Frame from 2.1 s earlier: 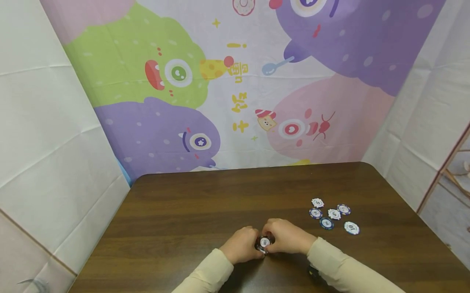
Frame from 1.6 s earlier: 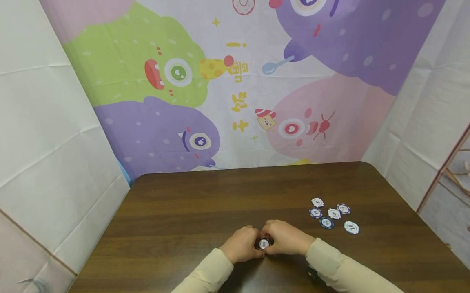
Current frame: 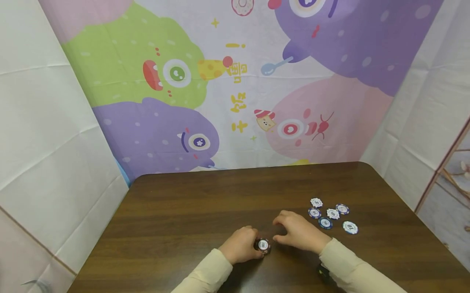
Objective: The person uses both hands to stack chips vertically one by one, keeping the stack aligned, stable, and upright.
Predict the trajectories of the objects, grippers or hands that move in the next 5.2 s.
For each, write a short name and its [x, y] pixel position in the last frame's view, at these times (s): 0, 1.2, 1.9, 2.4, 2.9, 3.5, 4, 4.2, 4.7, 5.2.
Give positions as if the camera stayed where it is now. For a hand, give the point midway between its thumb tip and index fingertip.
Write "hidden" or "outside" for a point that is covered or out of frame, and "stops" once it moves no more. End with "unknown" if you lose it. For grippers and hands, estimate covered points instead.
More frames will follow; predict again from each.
dark blue poker chip: [325, 223] [325, 223] [325, 222] [325, 222] [325, 222] [319, 216] [301, 215] [293, 216] [276, 222] [267, 230]
right hand: [269, 227] [313, 214] [316, 219] [318, 222] [319, 221] [312, 214] [295, 212] [287, 212] [271, 219] [263, 227]

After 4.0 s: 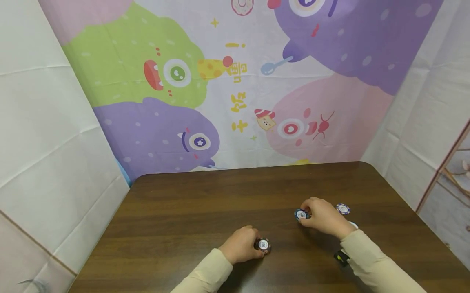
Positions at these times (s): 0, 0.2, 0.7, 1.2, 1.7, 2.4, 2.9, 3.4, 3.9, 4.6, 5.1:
dark blue poker chip: [301, 215] [293, 215] [275, 222] [267, 230] [265, 234] [265, 240] stops
right hand: [295, 211] [287, 212] [271, 219] [263, 227] [263, 231] [261, 238] stops

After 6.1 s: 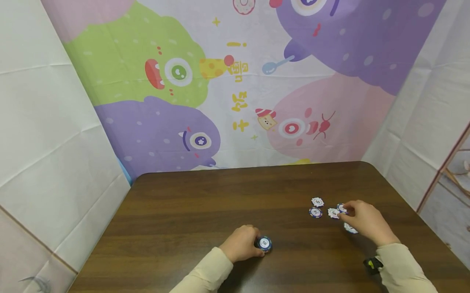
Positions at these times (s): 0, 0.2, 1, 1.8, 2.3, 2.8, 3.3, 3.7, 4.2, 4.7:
pale blue poker chip marked 10: [350, 228] [350, 228] [350, 227] [350, 225] [349, 223] [335, 214] [311, 211] [291, 214] [272, 224] [267, 234]
right hand: [333, 209] [339, 211] [345, 224] [343, 224] [342, 222] [326, 212] [305, 209] [285, 212] [268, 221] [263, 229]

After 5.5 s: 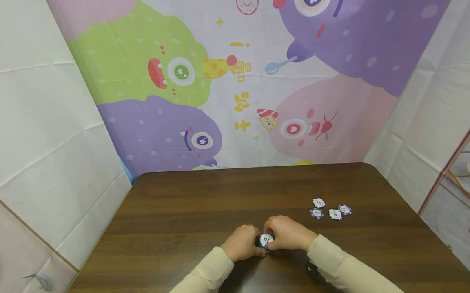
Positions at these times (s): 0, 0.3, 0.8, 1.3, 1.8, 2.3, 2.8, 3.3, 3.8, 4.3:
right hand: [263, 236] [262, 237] [262, 238] [262, 239] [262, 235] [277, 219] [298, 206] [308, 207] [310, 211] [311, 211]

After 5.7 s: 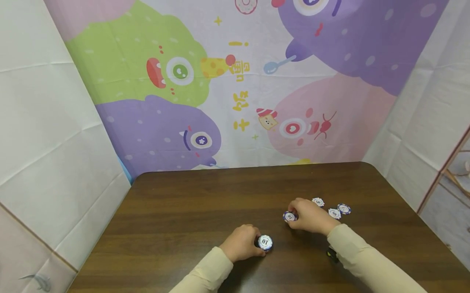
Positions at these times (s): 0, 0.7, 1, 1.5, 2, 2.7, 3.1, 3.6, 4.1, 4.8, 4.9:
purple poker chip: [290, 216] [271, 233] [268, 239] stops
right hand: [284, 214] [267, 231] [265, 235] [263, 238] [262, 239] [261, 238] [260, 237] [266, 226] [283, 204] [307, 193] [309, 194]

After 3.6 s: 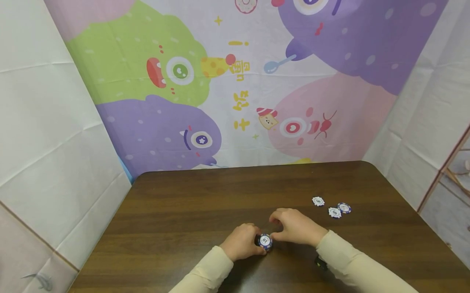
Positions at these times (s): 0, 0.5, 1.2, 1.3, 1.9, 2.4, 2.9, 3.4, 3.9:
white poker chip marked 5: [318, 201] [318, 201] [318, 201] [318, 201] [318, 201] [317, 200] [316, 201] [313, 200] [304, 201]
right hand: [267, 225] [284, 203] [308, 192] [310, 193] [314, 202] [313, 201] [312, 201] [311, 201] [299, 199]

